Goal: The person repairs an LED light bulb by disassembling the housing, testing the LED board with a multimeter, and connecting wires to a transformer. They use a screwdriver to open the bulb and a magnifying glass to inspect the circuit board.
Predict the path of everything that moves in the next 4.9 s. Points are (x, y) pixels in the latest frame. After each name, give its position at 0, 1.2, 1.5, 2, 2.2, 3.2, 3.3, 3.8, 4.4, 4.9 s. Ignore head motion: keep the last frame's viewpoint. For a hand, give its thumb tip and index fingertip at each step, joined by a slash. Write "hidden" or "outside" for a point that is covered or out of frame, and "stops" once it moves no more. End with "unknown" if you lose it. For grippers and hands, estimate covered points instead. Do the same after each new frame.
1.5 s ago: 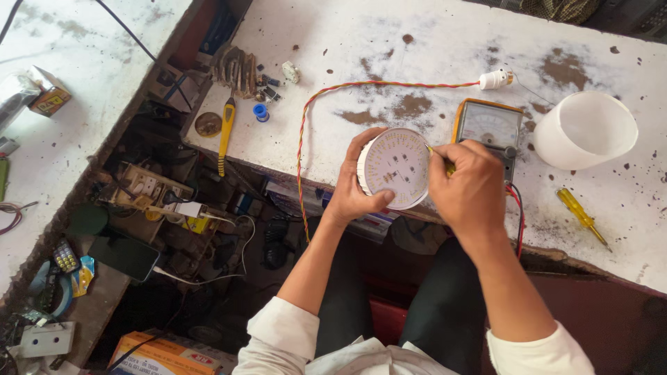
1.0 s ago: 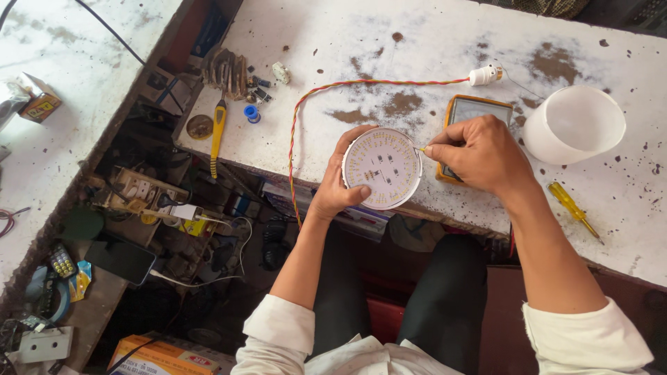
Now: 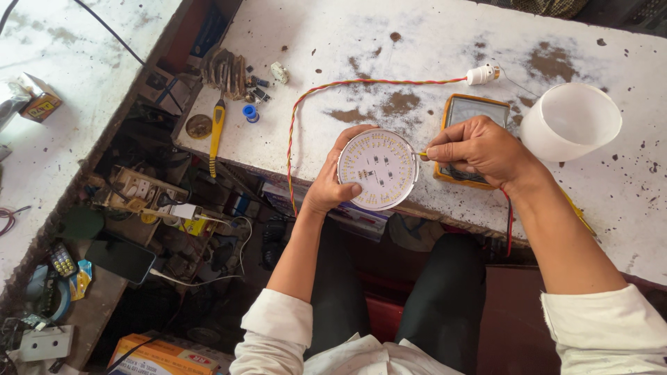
white bulb housing: (376, 171) (382, 166) (381, 167) (380, 169) (380, 173) (402, 278) (400, 284) (411, 281) (410, 285) (405, 288)
round LED board: (377, 169) (387, 164) (388, 166) (384, 168) (385, 170) (404, 277) (402, 283) (412, 280) (410, 284) (406, 287)
small yellow screwdriver: (425, 154) (441, 165) (433, 162) (423, 154) (420, 154) (419, 249) (417, 256) (434, 267) (432, 267) (427, 268)
left hand: (359, 189)/(371, 128) (371, 187)/(376, 126) (374, 189)/(379, 126) (370, 191)/(378, 126) (371, 192)/(377, 131) (385, 289)/(408, 241) (382, 293)/(407, 250) (394, 273)/(414, 253) (392, 275)/(422, 257) (389, 276)/(422, 261)
right hand: (431, 153)/(427, 153) (428, 154)/(430, 147) (422, 152)/(422, 145) (420, 152)/(420, 147) (417, 159)/(419, 152) (421, 258)/(421, 249) (420, 266)/(419, 259) (435, 274)/(434, 268) (431, 272)/(430, 267) (427, 272)/(428, 270)

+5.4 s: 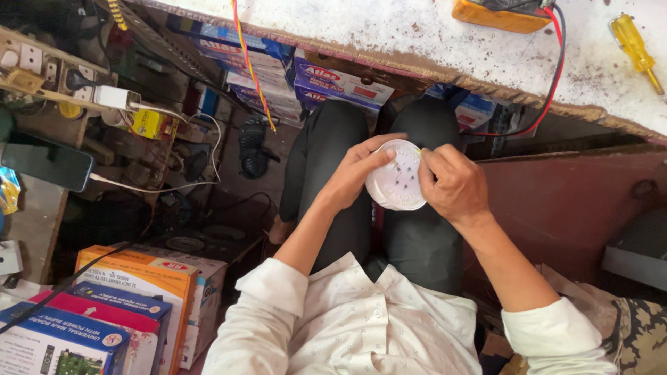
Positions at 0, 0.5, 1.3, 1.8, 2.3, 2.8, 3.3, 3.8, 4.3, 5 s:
white bulb housing: (398, 176) (402, 181) (400, 181) (397, 179) (397, 181) (399, 188) (400, 189) (398, 190) stops
round LED board: (399, 175) (403, 180) (400, 180) (398, 178) (397, 180) (400, 187) (400, 188) (399, 189) stops
small yellow screwdriver: (423, 153) (434, 162) (432, 163) (429, 162) (431, 166) (435, 176) (448, 188) (430, 168) (420, 163) (430, 172)
left hand: (389, 157)/(403, 141) (382, 177)/(409, 144) (381, 161)/(411, 145) (379, 161)/(409, 143) (378, 161)/(408, 145) (382, 166)/(413, 154) (385, 165)/(413, 156) (384, 167)/(416, 158) (386, 169)/(417, 161) (388, 170)/(416, 163)
right hand: (422, 158)/(423, 155) (432, 167)/(433, 162) (429, 167)/(430, 173) (426, 164)/(431, 168) (428, 169)/(430, 172) (435, 178)/(434, 173) (434, 176)/(435, 168) (427, 171)/(429, 169) (419, 168)/(423, 168) (426, 177)/(432, 179)

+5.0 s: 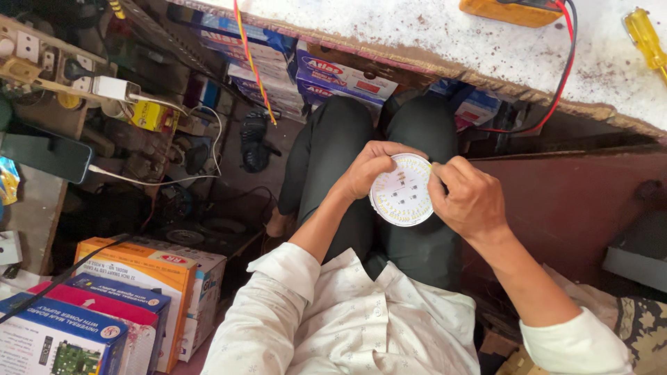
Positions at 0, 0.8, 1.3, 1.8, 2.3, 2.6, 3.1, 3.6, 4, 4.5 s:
white bulb housing: (402, 191) (405, 190) (407, 186) (407, 170) (408, 168) stops
round LED board: (403, 190) (406, 189) (408, 185) (412, 170) stops
small yellow screwdriver: (435, 168) (442, 181) (444, 194) (443, 156) (440, 172) (439, 156) (443, 159) (444, 151) (447, 161) (445, 162)
left hand: (392, 166)/(421, 159) (394, 168)/(423, 158) (391, 168)/(417, 151) (396, 167)/(407, 133) (398, 172)/(409, 127) (409, 214)/(407, 129) (412, 205)/(408, 132) (419, 209)/(400, 126) stops
right hand: (431, 173)/(437, 175) (441, 185)/(443, 187) (444, 198)/(447, 201) (440, 161)/(441, 161) (441, 174)/(441, 176) (438, 161)/(439, 164) (441, 168)/(445, 177) (443, 157)/(443, 152) (448, 164)/(448, 161) (443, 166)/(444, 171)

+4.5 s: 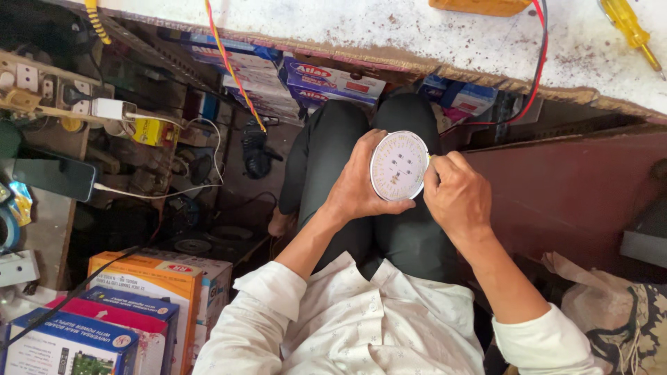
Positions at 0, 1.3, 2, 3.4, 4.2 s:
right hand: (430, 164)/(432, 169) (430, 174)/(433, 176) (430, 177)/(434, 182) (433, 172)/(434, 176) (430, 154)/(429, 155)

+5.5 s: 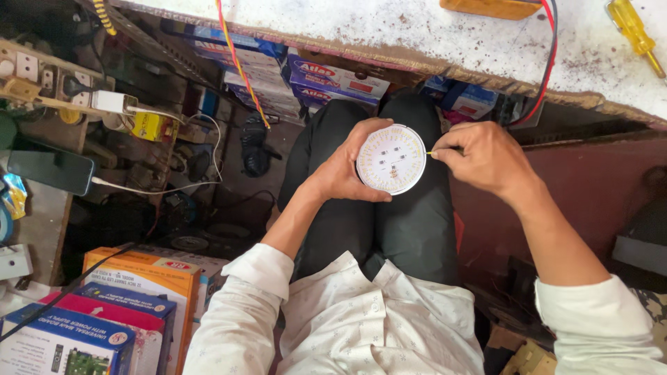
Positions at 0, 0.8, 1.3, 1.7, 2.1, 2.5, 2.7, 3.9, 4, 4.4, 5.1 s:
white bulb housing: (391, 160) (391, 156) (384, 127) (305, 60) (293, 87) (270, 92) (296, 95) outside outside outside (551, 30)
round LED board: (391, 159) (390, 154) (366, 125) (244, 39) (240, 66) (217, 72) (248, 73) outside outside outside outside
small yellow screwdriver: (435, 153) (427, 164) (435, 139) (365, 230) (353, 142) (433, 162) (462, 135) (490, 54) (499, 47) (500, 34) (553, 7)
left hand: (386, 199)/(388, 121) (388, 201)/(383, 112) (380, 167)/(350, 81) (239, 66)/(292, 28) (231, 111)/(278, 84) (212, 116)/(258, 78) (237, 111)/(276, 80) outside outside outside outside
right hand: (439, 156)/(439, 151) (428, 164)/(426, 163) (441, 145)/(437, 142) (370, 234)/(368, 250) (338, 169)/(332, 157) (425, 181)/(417, 184) (447, 142)/(442, 141) outside outside outside outside

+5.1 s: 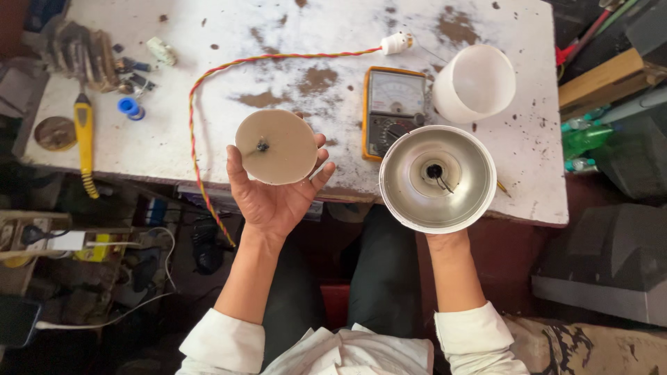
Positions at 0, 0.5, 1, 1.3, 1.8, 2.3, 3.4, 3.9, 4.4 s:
white bulb housing: (438, 178) (430, 185) (491, 185) (489, 189) (483, 189) (483, 184) stops
round LED board: (276, 147) (289, 138) (325, 145) (326, 153) (318, 166) (331, 159) (339, 138) (339, 139) (332, 140)
small yellow screwdriver: (437, 160) (459, 148) hidden hidden hidden hidden hidden hidden hidden
left hand: (224, 148)/(296, 119) (238, 136)/(308, 114) (265, 137)/(352, 122) (270, 143)/(348, 134) (260, 155)/(350, 153) (293, 176)/(355, 139) (370, 168)/(296, 112) (368, 167)/(304, 117) (359, 171)/(300, 112)
right hand: (472, 152)/(438, 132) (501, 154)/(469, 134) (488, 151)/(459, 133) (498, 152)/(470, 135) (503, 154)/(475, 137) (506, 147)/(479, 131) (500, 148)/(475, 135) (500, 145)/(476, 133) (501, 142)/(477, 132)

